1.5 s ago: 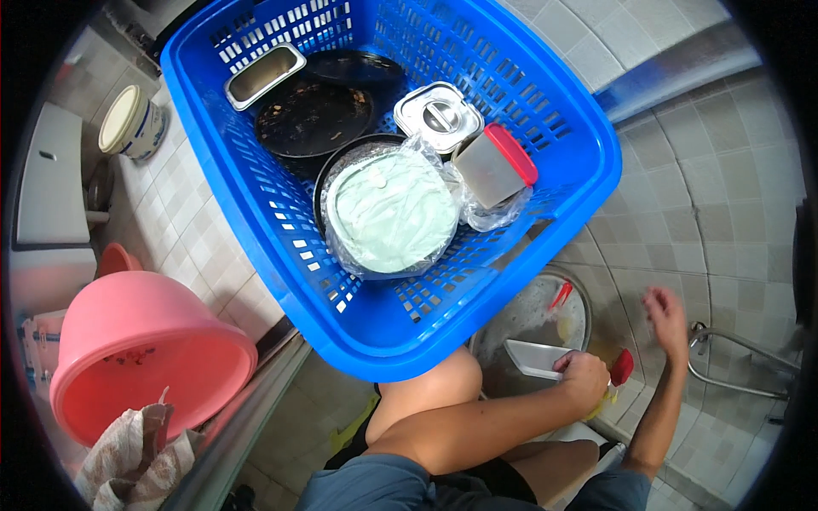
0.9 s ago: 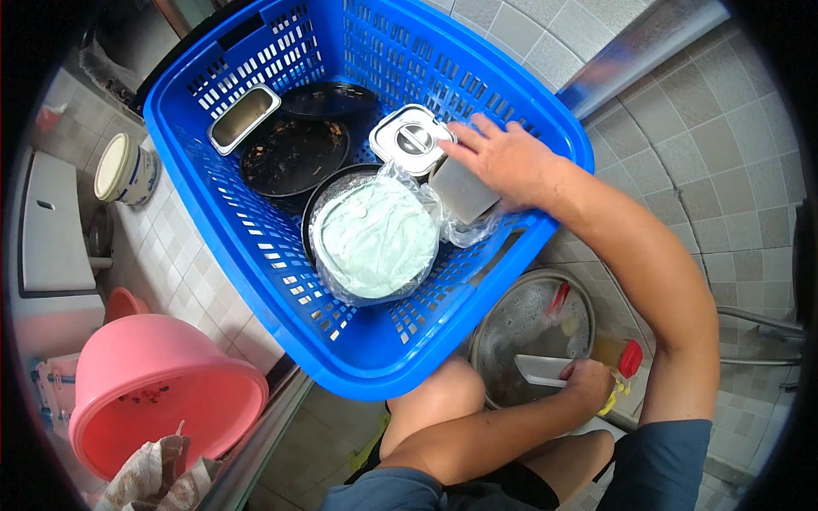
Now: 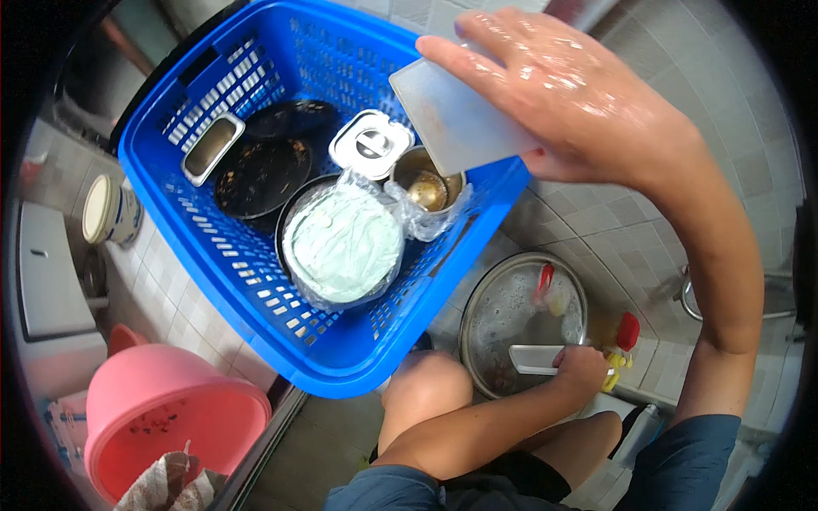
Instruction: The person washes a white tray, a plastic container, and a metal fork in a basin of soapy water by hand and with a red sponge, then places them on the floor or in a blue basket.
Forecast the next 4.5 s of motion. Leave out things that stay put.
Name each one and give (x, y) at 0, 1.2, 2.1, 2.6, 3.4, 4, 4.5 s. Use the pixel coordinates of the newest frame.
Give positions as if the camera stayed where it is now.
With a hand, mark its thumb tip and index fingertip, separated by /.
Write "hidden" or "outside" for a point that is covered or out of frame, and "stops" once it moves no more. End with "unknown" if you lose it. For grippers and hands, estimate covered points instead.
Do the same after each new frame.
white square plastic tray: (542, 360) (514, 399) (509, 401) (500, 403) (501, 401) stops
small clear container with red lid: (463, 109) (532, 315) (521, 298) stops
metal tongs with red handle: (542, 294) (542, 294) (542, 294) (542, 294) (524, 313) (497, 297) hidden
left hand: (586, 377)/(584, 373) (547, 420)/(543, 420) (527, 416)/(522, 417) (518, 419)/(512, 421) stops
right hand: (522, 107)/(445, 49) (558, 296)/(533, 322) (518, 356)/(521, 355) (516, 352)/(509, 352) (509, 355)/(508, 358) (510, 335)/(504, 338) (517, 329)/(514, 325)

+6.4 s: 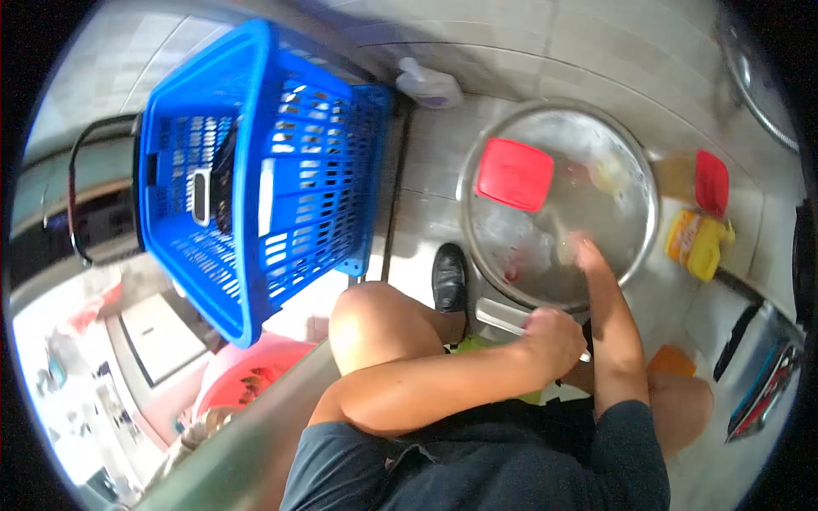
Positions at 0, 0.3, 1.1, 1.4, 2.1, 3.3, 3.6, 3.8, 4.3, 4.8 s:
white square plastic tray: (514, 321) (508, 318) (514, 308) (520, 304) (514, 286) (509, 265) (507, 268) (505, 273) (497, 290) (495, 311)
left hand: (554, 347)/(551, 343) (557, 347)/(554, 340) (568, 340)/(568, 328) (576, 337)/(574, 323) (571, 317)/(569, 305) (569, 289)/(568, 272) (570, 294)/(568, 276) (573, 301)/(571, 282) (550, 319)/(555, 306) (537, 343)/(537, 338)
right hand: (570, 236)/(564, 232) (569, 240)/(565, 233) (574, 239)/(575, 235) (575, 219)/(573, 219) (580, 218)/(578, 216) (587, 227)/(588, 226) (588, 230)/(590, 229) (584, 232)/(586, 230) (557, 229)/(564, 227) (551, 230)/(561, 226)

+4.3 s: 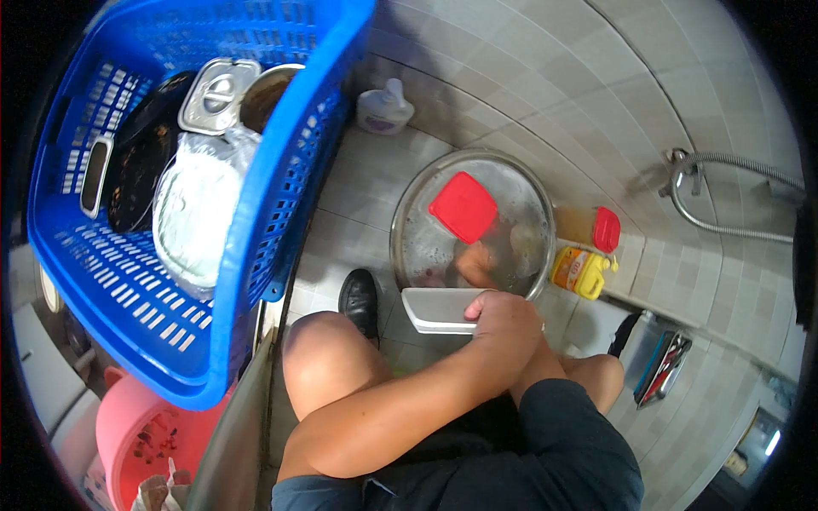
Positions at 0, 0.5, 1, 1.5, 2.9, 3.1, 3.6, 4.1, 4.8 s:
white square plastic tray: (454, 310) (448, 329) (445, 341) (447, 338) (469, 260) (504, 274) (503, 274) (491, 263) (481, 282)
metal fork: hidden hidden hidden hidden hidden hidden (502, 236) (508, 246) (516, 264)
left hand: (508, 332)/(506, 322) (490, 353)/(487, 350) (487, 366)/(482, 358) (488, 359)/(483, 359) (471, 300)/(464, 296) (487, 285)/(475, 279) (490, 280)/(475, 271) (486, 277)/(473, 269) (485, 272)/(468, 258)
right hand: (460, 259)/(465, 258) (460, 260)/(467, 257) (462, 264)/(461, 258) (458, 266)/(469, 253) (490, 293)/(485, 287) (517, 311)/(511, 300) (489, 271)/(488, 267) (468, 247)/(469, 243) (503, 269)/(497, 268)

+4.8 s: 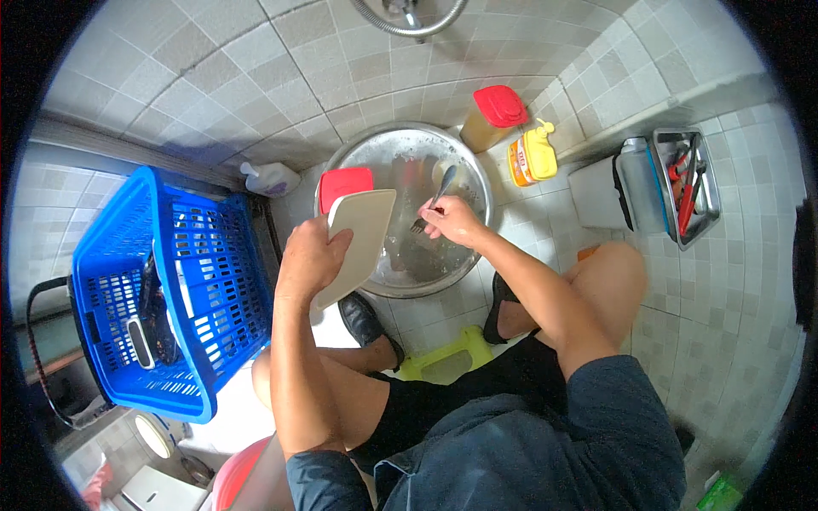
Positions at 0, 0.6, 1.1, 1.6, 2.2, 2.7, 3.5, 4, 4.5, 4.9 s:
white square plastic tray: (358, 243) (408, 247) (426, 233) (428, 244) (425, 231) (431, 237) (422, 226) (424, 223) (426, 216) (421, 214)
metal fork: (435, 199) (495, 188) (504, 186) (453, 229) (482, 203) (449, 245) (487, 189) (478, 199) (504, 167) (492, 171)
left hand: (346, 235)/(336, 233) (379, 234)/(381, 223) (392, 235)/(393, 215) (400, 238)/(401, 218) (397, 232)/(397, 212) (406, 235)/(409, 217) (375, 237)/(379, 221) (386, 229)/(390, 221) (384, 231)/(378, 207) (378, 226)/(386, 224)
right hand: (423, 213)/(423, 216) (481, 191)/(470, 190) (476, 178)/(468, 166) (441, 223)/(433, 203) (456, 190)/(450, 175) (430, 239)/(421, 221) (462, 172)/(459, 161) (468, 178)/(464, 168) (485, 154)/(483, 145) (477, 164)/(477, 158)

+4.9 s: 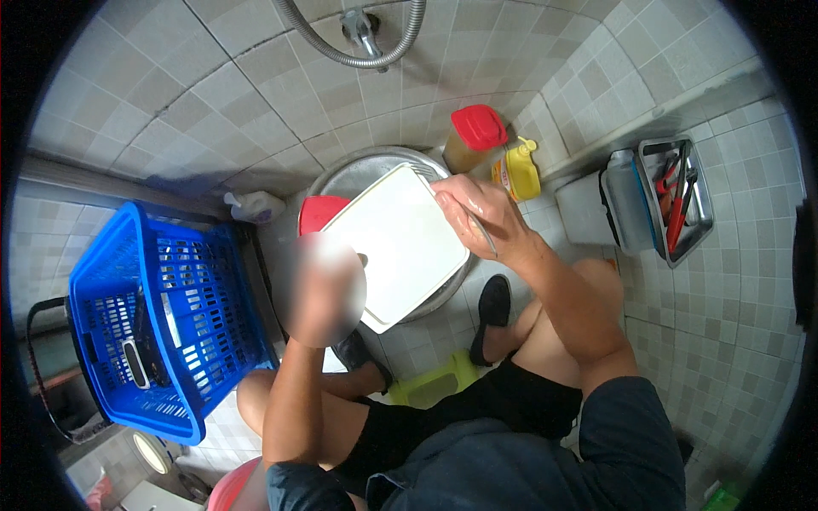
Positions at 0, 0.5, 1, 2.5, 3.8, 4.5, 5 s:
white square plastic tray: (395, 247) (369, 230) (391, 252) (351, 219) (345, 202) (335, 202) (348, 215)
metal fork: (460, 204) (468, 211) (464, 203) (486, 224) (460, 256) (454, 257) (477, 211)
left hand: (352, 259)/(361, 256) (338, 246)/(333, 223) (361, 258)/(360, 238) (315, 231)/(309, 213) (309, 231)/(301, 214) (308, 230)/(297, 215) (317, 232)/(309, 214)
right hand: (445, 197)/(445, 191) (451, 205)/(450, 205) (451, 195)/(445, 192) (463, 223)/(454, 230) (432, 260)/(420, 267) (429, 258)/(414, 267) (450, 206)/(435, 214)

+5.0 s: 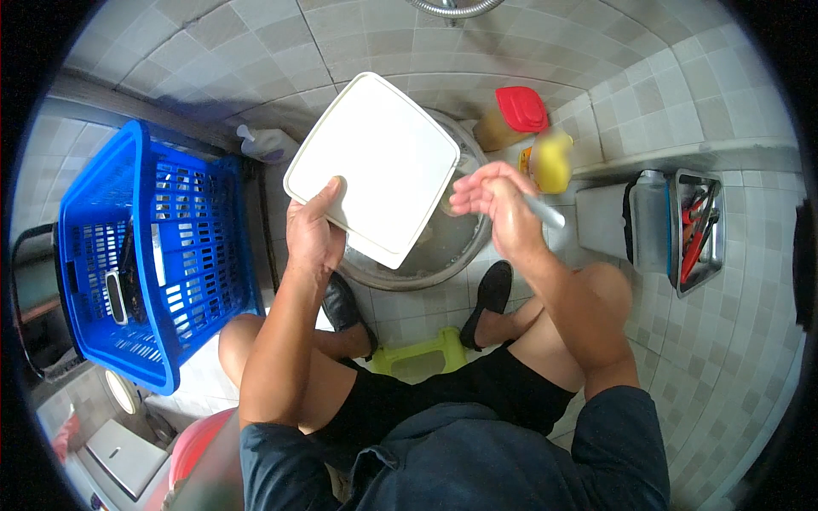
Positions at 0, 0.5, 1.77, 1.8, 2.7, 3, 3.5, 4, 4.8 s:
white square plastic tray: (373, 169) (377, 177) (388, 203) (396, 203) (413, 209) (412, 211) (422, 199) (439, 208) (447, 202)
metal fork: (514, 193) (538, 189) (577, 170) (582, 172) (568, 173) (571, 186) (545, 190) (554, 182) (566, 187)
left hand: (337, 180)/(330, 160) (337, 188)/(329, 167) (376, 224)/(358, 224) (380, 223)/(366, 223) (383, 212)/(367, 208) (367, 206)/(354, 197) (366, 201)/(364, 177) (351, 187)/(371, 189) (361, 185)/(377, 184)
right hand: (486, 182)/(469, 186) (510, 171)/(495, 169) (553, 147)/(535, 147) (557, 149)/(540, 149) (543, 157)/(524, 152) (545, 166)/(521, 165) (525, 171)/(516, 175) (515, 170)/(504, 172) (528, 167)/(511, 170)

